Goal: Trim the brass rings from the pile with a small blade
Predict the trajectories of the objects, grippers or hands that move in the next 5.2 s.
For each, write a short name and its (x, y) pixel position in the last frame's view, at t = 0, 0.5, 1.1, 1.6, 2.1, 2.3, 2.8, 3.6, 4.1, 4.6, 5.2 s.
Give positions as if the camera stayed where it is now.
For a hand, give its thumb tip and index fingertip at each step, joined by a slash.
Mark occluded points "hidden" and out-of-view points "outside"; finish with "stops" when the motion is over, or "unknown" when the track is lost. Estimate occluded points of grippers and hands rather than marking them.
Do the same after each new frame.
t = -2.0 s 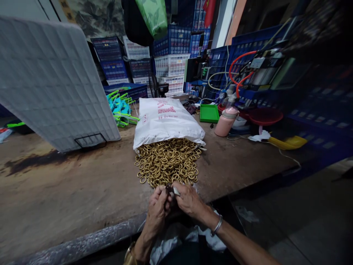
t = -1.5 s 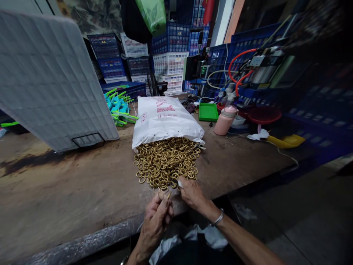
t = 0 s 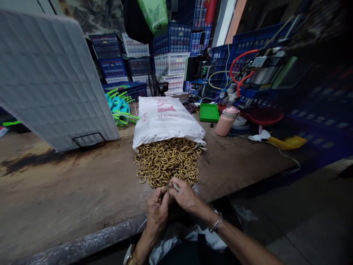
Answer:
small blade with white-wrapped handle: (176, 187) (177, 182) (173, 192) (178, 178) (177, 177) (177, 178) (178, 182) (182, 178) (182, 177) (180, 181) (181, 178)
handful of brass rings: (166, 197) (167, 194) (165, 201) (163, 206) (160, 203) (162, 205) hidden hidden hidden hidden hidden
left hand: (171, 193)/(171, 193) (168, 190)/(170, 199) (169, 189)/(168, 195) (165, 191)/(169, 196) (161, 189)/(163, 194) (164, 188)/(164, 194) (174, 184)/(174, 186) (174, 185)/(177, 187) (172, 182)/(171, 185) (168, 179)/(167, 181) (173, 182)/(173, 187)
right hand: (169, 186)/(172, 190) (172, 185)/(172, 192) (179, 197)/(174, 195) (182, 181)/(179, 178) (183, 181)/(180, 178) (184, 182)/(180, 180) (181, 185)/(175, 181) (176, 177)/(180, 184) (176, 177)/(177, 184) (176, 182)/(175, 187) (174, 177)/(177, 184)

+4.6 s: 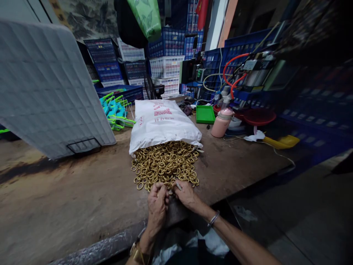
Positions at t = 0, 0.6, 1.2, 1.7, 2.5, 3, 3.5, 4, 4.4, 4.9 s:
small blade with white-wrapped handle: (178, 185) (179, 182) (175, 192) (183, 181) (175, 187) (179, 189) (177, 187) (178, 191) (171, 198) (197, 187)
left hand: (165, 185)/(165, 187) (170, 188)/(171, 193) (170, 190)/(170, 197) (164, 196)/(167, 204) (165, 194)/(165, 196) (164, 192)/(165, 196) (168, 195)/(169, 199) (166, 196)/(167, 201) (167, 196)/(167, 202) (160, 195)/(163, 200)
right hand: (174, 186)/(173, 193) (172, 183)/(174, 190) (178, 197)/(174, 198) (188, 186)/(183, 184) (180, 190)/(176, 188) (171, 189)/(173, 194) (168, 191)/(171, 195) (173, 191)/(174, 197) (179, 203)/(172, 199) (199, 189)/(194, 189)

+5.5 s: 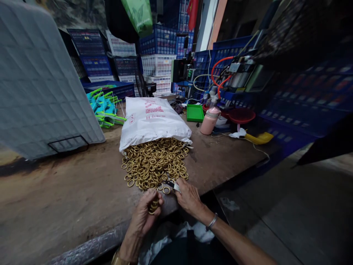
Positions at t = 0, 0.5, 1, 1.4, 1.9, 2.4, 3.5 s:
small blade with white-wrapped handle: (175, 185) (171, 186) (170, 183) (171, 183) (165, 193) (169, 187) (165, 194)
left hand: (156, 191)/(156, 194) (160, 188)/(161, 197) (161, 189)/(163, 197) (160, 190)/(161, 195) (158, 192)/(159, 195) (158, 193)/(158, 199) (159, 195)/(160, 200)
right hand: (180, 191)/(176, 186) (165, 185)/(166, 190) (164, 185)/(166, 192) (165, 183)/(166, 191) (171, 198)/(164, 194) (174, 193)/(169, 191) (173, 198)/(166, 195)

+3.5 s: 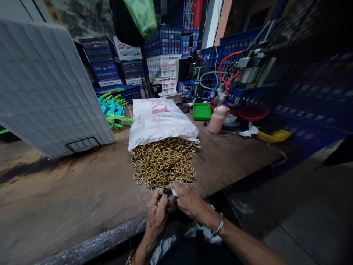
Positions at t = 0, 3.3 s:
small blade with white-wrapped handle: (173, 192) (190, 229)
left hand: (167, 193)/(168, 197) (192, 254)/outside
right hand: (181, 196)/(174, 193) (195, 236)/(186, 230)

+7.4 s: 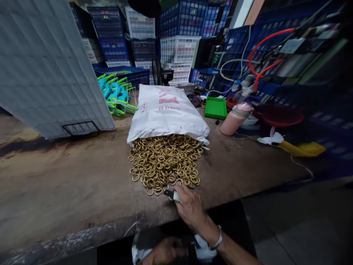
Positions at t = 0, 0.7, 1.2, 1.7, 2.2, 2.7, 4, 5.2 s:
small blade with white-wrapped handle: (174, 196) (175, 195) (181, 202) (182, 205) (177, 217) (177, 215) (182, 197) (180, 198)
left hand: (189, 254)/(190, 253) (171, 208)/(166, 201) (174, 210)/(174, 213) (173, 217)/(176, 226) (172, 216)/(173, 221) (171, 217)/(172, 222) (175, 206)/(173, 197) (171, 206)/(171, 215)
right hand: (181, 199)/(173, 192) (176, 198)/(175, 195) (175, 202)/(176, 207) (175, 207)/(173, 215) (183, 225)/(177, 223) (184, 223)/(176, 220) (175, 201)/(178, 205) (174, 196)/(174, 202)

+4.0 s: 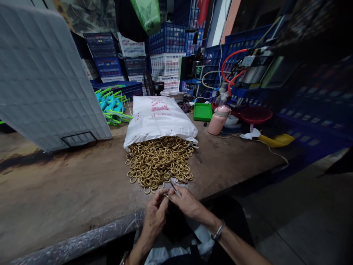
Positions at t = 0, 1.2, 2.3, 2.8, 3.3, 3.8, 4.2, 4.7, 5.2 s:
small blade with white-wrapped handle: (175, 190) (174, 192) (168, 183) (171, 183) (171, 187) (172, 185) (173, 190) (168, 190) (168, 179)
handful of brass rings: hidden (166, 198) (160, 212) (155, 211) hidden hidden hidden hidden (152, 215)
left hand: (169, 196)/(168, 191) (166, 197)/(167, 207) (162, 201)/(166, 206) (158, 195)/(159, 198) (163, 195)/(164, 200) (161, 194)/(164, 202) (161, 195)/(162, 201) (161, 198)/(162, 207) (156, 198)/(157, 194)
right hand: (170, 194)/(172, 198) (168, 190)/(169, 196) (173, 185)/(168, 179) (167, 182)/(166, 184) (163, 189)/(166, 193) (164, 189)/(167, 193) (167, 189)/(168, 195) (174, 195)/(168, 192) (174, 183)/(171, 179)

